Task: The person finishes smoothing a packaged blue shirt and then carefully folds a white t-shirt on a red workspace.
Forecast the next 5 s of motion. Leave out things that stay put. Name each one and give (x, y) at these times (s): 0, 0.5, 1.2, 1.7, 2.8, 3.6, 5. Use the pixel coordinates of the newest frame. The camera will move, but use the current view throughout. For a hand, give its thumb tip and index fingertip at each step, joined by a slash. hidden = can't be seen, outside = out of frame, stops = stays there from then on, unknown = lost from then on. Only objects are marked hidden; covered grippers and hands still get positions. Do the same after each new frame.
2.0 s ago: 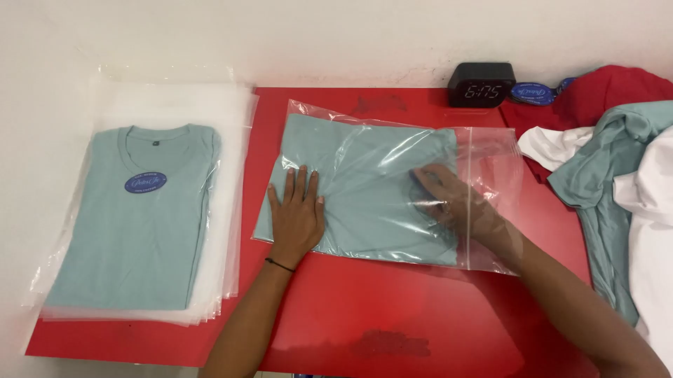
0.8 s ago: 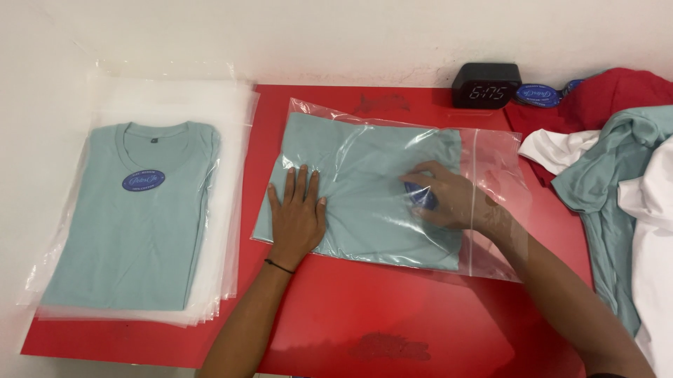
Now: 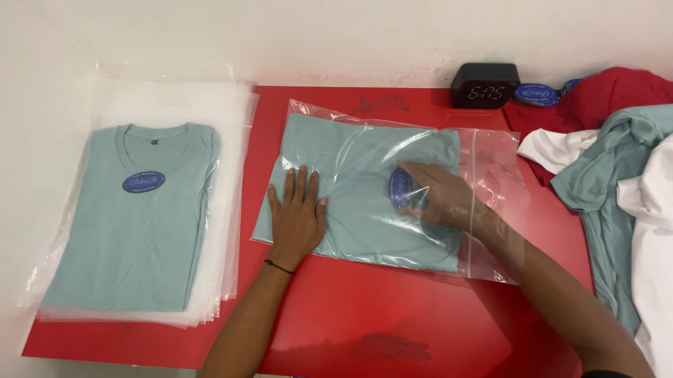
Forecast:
blue t-shirt in clear zip bag: (383, 193) (382, 195) (379, 191) (366, 205) (391, 234) (392, 231) (391, 237)
blue oval brand tag: (401, 187) (397, 183) (397, 183) (378, 183) (380, 201) stops
left hand: (323, 198)/(316, 175) (327, 200)/(316, 174) (329, 201)/(315, 175) (323, 219)/(300, 193) (325, 161)/(314, 147) (320, 136)/(318, 141) (336, 138)/(331, 141)
right hand: (400, 215)/(400, 163) (438, 214)/(437, 169) (420, 258)/(421, 223) (440, 222)/(418, 205) (399, 216)/(394, 180) (396, 216)/(392, 181) (341, 147)/(339, 137)

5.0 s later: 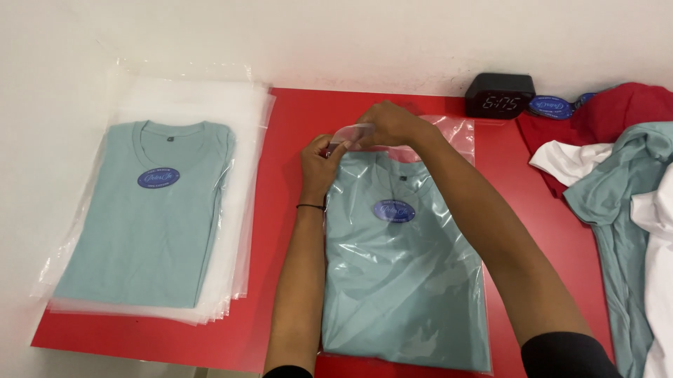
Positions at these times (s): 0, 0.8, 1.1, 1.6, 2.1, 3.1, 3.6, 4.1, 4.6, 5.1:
blue t-shirt in clear zip bag: (403, 244) (403, 244) (403, 243) (406, 231) stops
left hand: (351, 143)/(346, 145) (350, 142)/(347, 145) (348, 145)/(345, 145) (342, 139)/(333, 146) (344, 124)/(322, 105) (378, 151)/(365, 133) (388, 155)/(381, 139) (388, 151)/(385, 145) (390, 154)/(397, 137) (394, 153)/(399, 142)
right hand: (355, 152)/(353, 142) (360, 148)/(355, 137) (365, 146)/(363, 137) (364, 187)/(374, 151) (369, 203)/(371, 174) (414, 159)/(429, 132) (415, 161)/(429, 139) (416, 163)/(432, 140) (416, 163)/(432, 141) (417, 163)/(416, 143)

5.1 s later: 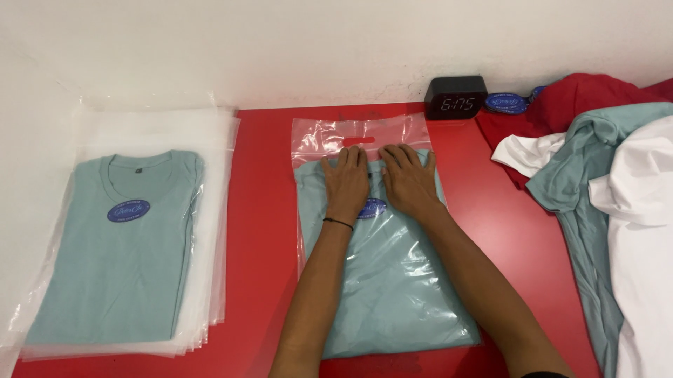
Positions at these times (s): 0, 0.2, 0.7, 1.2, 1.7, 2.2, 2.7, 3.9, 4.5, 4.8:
left hand: (359, 162)/(363, 151) (360, 164)/(367, 150) (358, 166)/(365, 150) (353, 165)/(352, 152) (348, 160)/(345, 153) (349, 160)/(347, 151) (348, 162)/(349, 150) (348, 163)/(350, 150) (357, 151)/(341, 122) (322, 154)/(294, 139)
right hand: (384, 170)/(381, 151) (383, 168)/(382, 150) (399, 159)/(413, 146) (397, 161)/(409, 143) (397, 161)/(409, 145) (398, 159)/(410, 143) (397, 162)/(409, 144) (421, 146)/(434, 139) (423, 136)/(427, 130) (423, 135)/(425, 134)

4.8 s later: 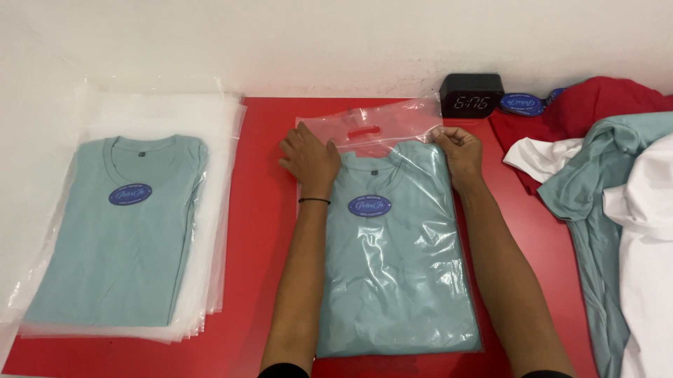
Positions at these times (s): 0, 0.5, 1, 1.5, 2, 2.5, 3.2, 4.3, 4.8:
left hand: (330, 145)/(302, 129) (317, 142)/(310, 152) (308, 134)/(306, 148) (325, 144)/(316, 145) (326, 146)/(311, 150) (327, 146)/(319, 142) (340, 152)/(330, 148) (341, 151)/(334, 143) (340, 148)/(327, 136)
right hand: (434, 131)/(436, 130) (435, 130)/(436, 131) (442, 129)/(440, 130) (354, 169)/(354, 150) (341, 173)/(345, 150) (351, 164)/(352, 132) (362, 153)/(361, 144) stops

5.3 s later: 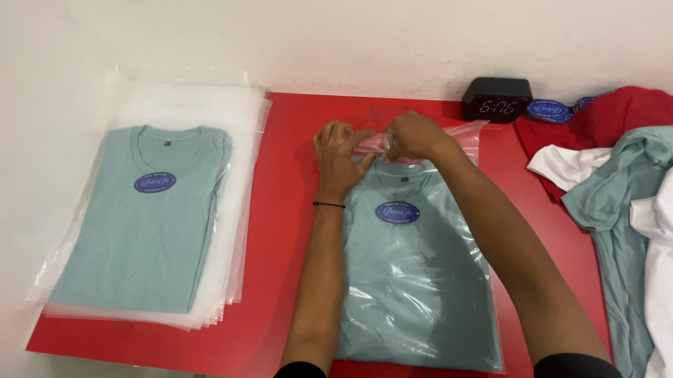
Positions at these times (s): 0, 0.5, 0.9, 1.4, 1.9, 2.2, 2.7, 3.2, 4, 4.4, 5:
left hand: (374, 157)/(372, 135) (373, 156)/(371, 144) (373, 157)/(372, 141) (373, 157)/(371, 141) (371, 159)/(372, 152) (370, 158)/(371, 155) (370, 159)/(373, 153) (371, 158)/(373, 151) (371, 158)/(373, 150) (370, 156)/(374, 150) (380, 160)/(384, 156)
right hand: (388, 163)/(387, 151) (390, 163)/(391, 151) (390, 164)/(389, 151) (390, 164)/(389, 150) (389, 159)/(388, 147) (390, 157)/(386, 148) (397, 157)/(396, 147) (405, 154)/(406, 148) (406, 154)/(409, 149) (406, 153)/(408, 149) (403, 161)/(403, 150)

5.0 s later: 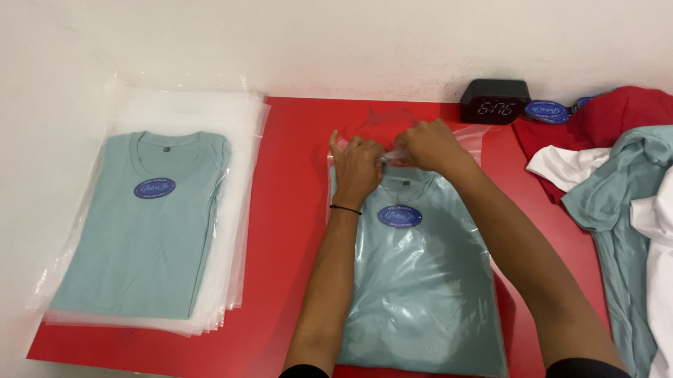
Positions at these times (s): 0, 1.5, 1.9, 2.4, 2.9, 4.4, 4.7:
left hand: (378, 162)/(382, 158) (380, 165)/(382, 156) (381, 162)/(384, 156) (373, 155)/(366, 136) (384, 150)/(371, 119) (389, 168)/(386, 148) (389, 167)/(385, 147)
right hand: (402, 163)/(402, 152) (405, 159)/(402, 150) (418, 157)/(414, 148) (402, 171)/(427, 136) (386, 197)/(426, 168) (403, 187)/(426, 154) (403, 183)/(424, 155)

